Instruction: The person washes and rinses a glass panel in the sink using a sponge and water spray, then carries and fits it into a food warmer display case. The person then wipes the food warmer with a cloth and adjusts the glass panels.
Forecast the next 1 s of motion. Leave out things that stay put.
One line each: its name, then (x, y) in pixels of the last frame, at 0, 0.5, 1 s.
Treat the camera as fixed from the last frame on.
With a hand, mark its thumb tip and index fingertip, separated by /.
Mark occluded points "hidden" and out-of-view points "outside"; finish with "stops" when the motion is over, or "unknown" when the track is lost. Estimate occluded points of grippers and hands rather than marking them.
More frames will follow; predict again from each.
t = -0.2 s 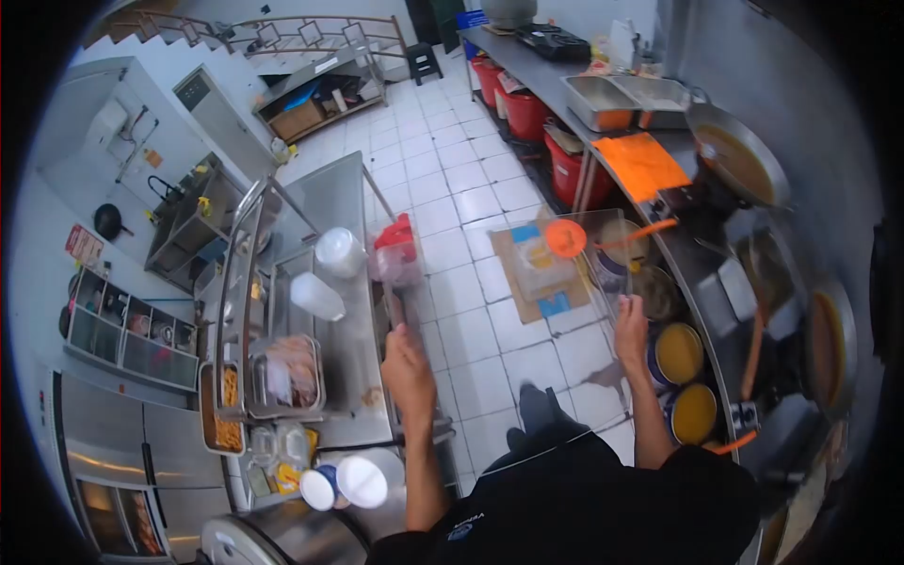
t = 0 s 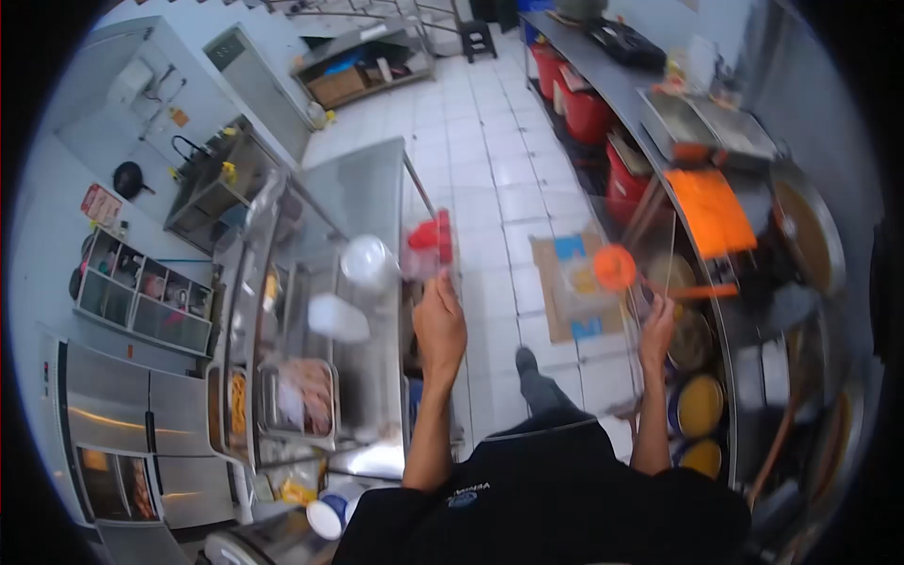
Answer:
clear glass panel: (548, 322) (473, 116) (441, 54)
left hand: (442, 283)/(446, 300) (397, 92)/(405, 108) (389, 46)/(394, 55)
right hand: (658, 296)/(657, 299) (557, 100)/(564, 109) (496, 33)/(504, 39)

